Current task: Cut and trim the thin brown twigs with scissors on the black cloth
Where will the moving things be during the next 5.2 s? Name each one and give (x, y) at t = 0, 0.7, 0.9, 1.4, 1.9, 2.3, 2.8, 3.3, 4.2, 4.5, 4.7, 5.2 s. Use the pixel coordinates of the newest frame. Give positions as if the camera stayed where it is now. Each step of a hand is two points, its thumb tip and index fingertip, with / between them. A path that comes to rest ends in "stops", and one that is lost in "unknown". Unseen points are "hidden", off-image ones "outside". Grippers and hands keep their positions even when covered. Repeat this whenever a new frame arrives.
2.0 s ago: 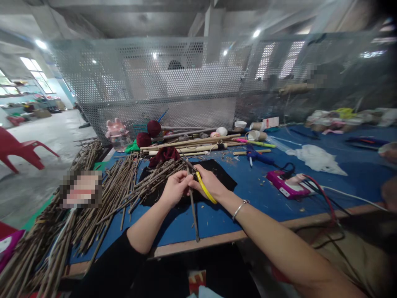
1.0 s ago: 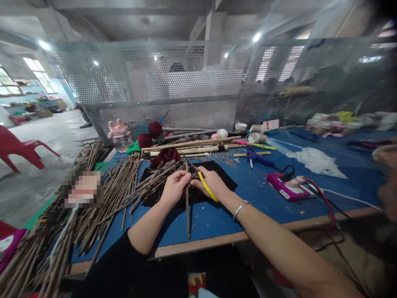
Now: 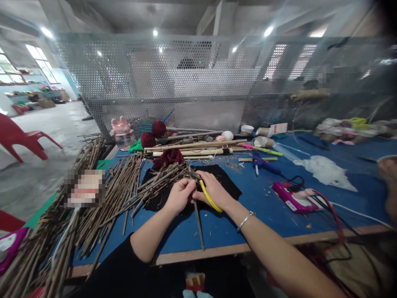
scissors with yellow and red handles: (204, 189) (205, 189) (205, 187) (207, 187) (203, 188) (203, 187) (205, 187) (204, 188) (205, 188) (209, 186) (212, 181) (222, 167)
thin brown twig: (197, 211) (194, 211) (195, 210) (196, 209) (195, 211) (195, 210) (194, 210) (194, 212) (196, 210) (183, 202) (174, 202) hidden
left hand: (196, 180)/(194, 190) (199, 181)/(194, 192) (198, 181)/(195, 192) (199, 182)/(198, 190) (197, 181)/(195, 189) (196, 181)/(193, 189) (196, 180)/(192, 188) (199, 183)/(193, 189) (197, 182)/(194, 189) (186, 173)/(186, 182) (186, 173)/(181, 181) (191, 166)/(191, 169)
right hand: (191, 194)/(195, 174) (191, 197)/(194, 173) (191, 193)/(194, 179) (193, 194)/(197, 174) (191, 191)/(197, 183) (192, 189)/(198, 184) (193, 186)/(198, 184) (192, 195)/(196, 174) (191, 191)/(198, 184) (196, 191)/(197, 176) (200, 181)/(200, 171) (220, 167)/(219, 159)

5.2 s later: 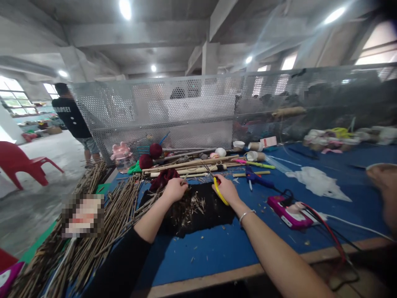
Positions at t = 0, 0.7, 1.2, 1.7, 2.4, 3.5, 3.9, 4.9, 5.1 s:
scissors with yellow and red handles: (216, 185) (223, 177) (222, 178) (215, 186) (206, 182) (195, 197) (202, 190) (216, 181) (224, 185)
thin brown twig: hidden hidden hidden hidden hidden (179, 209) (141, 232) hidden hidden
small bunch of brown twigs: hidden hidden hidden hidden hidden hidden hidden (144, 198) (137, 189)
left hand: (185, 186)/(186, 189) (194, 178)/(194, 179) (200, 180)/(200, 181) (175, 206)/(174, 205) (167, 204)/(166, 205) (182, 188)/(184, 197) (142, 242)/(141, 243) (156, 196)/(154, 195) (149, 182)/(147, 186)
right hand: (214, 185)/(213, 177) (218, 177)/(221, 171) (217, 177)/(220, 172) (214, 185)/(216, 179) (209, 183)/(205, 177) (187, 204)/(189, 187) (192, 193)/(195, 182) (206, 178)/(213, 172) (217, 184)/(223, 178)

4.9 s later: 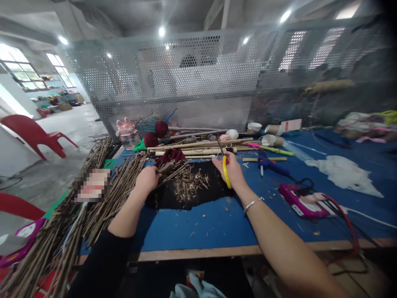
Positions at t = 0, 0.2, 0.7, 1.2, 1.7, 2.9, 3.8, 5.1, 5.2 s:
scissors with yellow and red handles: (225, 163) (233, 168) (245, 186) (252, 188) stops
small bunch of brown twigs: (148, 175) (141, 166) (132, 156) (145, 177) (164, 188) (172, 185) (167, 185) (163, 180) (160, 172)
left hand: (160, 174)/(158, 173) (152, 160)/(151, 164) (146, 157)/(142, 158) (153, 180)/(150, 183) (179, 180)/(177, 182) (182, 178)/(181, 182) (179, 177)/(177, 174) (175, 168)/(176, 167) (168, 161)/(170, 161)
right hand: (214, 160)/(222, 154) (225, 166)/(232, 161) (239, 182)/(244, 171) (170, 189)/(172, 187) (172, 171)/(173, 180) (187, 162)/(191, 164) (186, 167)/(186, 174) (198, 156)/(195, 157) (192, 160)/(192, 159)

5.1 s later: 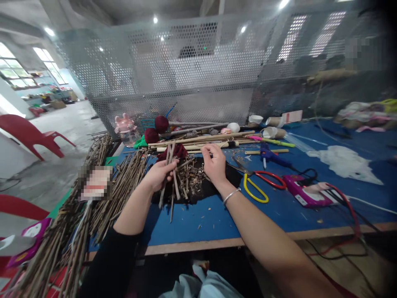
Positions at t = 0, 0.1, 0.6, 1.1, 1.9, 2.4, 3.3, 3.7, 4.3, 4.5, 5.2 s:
small bunch of brown twigs: (168, 175) (164, 168) (155, 170) (163, 177) (168, 174) (171, 177) (165, 175) (172, 179) (162, 173) (173, 179) (181, 183)
left hand: (179, 163)/(180, 163) (172, 157)/(173, 156) (161, 156)/(160, 163) (173, 165)/(172, 170) (179, 161)/(176, 163) (182, 162)/(179, 164) (174, 159)/(175, 164) (182, 163)/(180, 169) (168, 158)/(167, 164) (182, 164)/(179, 171) (193, 172)/(194, 176)
right hand: (203, 150)/(199, 152) (196, 155)/(195, 153) (181, 168)/(184, 175) (188, 172)/(187, 165) (186, 174)/(178, 166) (180, 164)/(182, 177) (193, 158)/(200, 164) (179, 173)/(176, 170) (193, 155)/(193, 159) (188, 159)/(187, 159) (193, 155)/(193, 161)

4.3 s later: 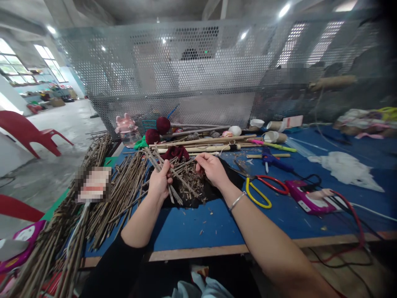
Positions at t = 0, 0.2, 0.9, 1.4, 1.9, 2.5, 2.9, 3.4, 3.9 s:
small bunch of brown twigs: (164, 175) (176, 182) (183, 186) (184, 185) (167, 176) (171, 180) (171, 180) (170, 180) (178, 183)
left hand: (170, 159)/(169, 166) (185, 167)/(182, 173) (196, 176)/(197, 180) (195, 174)/(196, 177) (171, 163)/(172, 167) (174, 167)/(177, 171) (174, 167)/(176, 170) (174, 167)/(174, 170) (194, 177)/(184, 178)
right hand: (196, 157)/(196, 162) (191, 161)/(189, 162) (197, 157)/(196, 164) (199, 155)/(198, 166) (194, 165)/(196, 162) (193, 172)/(195, 173) (205, 171)/(209, 176) (213, 164)/(215, 167) (190, 163)/(192, 167)

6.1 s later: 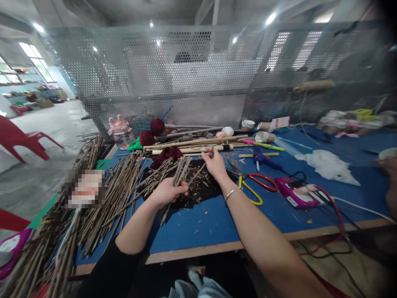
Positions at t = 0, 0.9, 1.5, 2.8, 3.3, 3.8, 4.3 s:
small bunch of brown twigs: (176, 186) (168, 182) (170, 185) (130, 173) (158, 177) (163, 182) (164, 183)
left hand: (190, 188)/(187, 188) (182, 174)/(179, 174) (181, 172)/(180, 177) (143, 158)/(136, 167) (175, 175)/(171, 182) (179, 177)/(177, 182) (179, 178)/(176, 179)

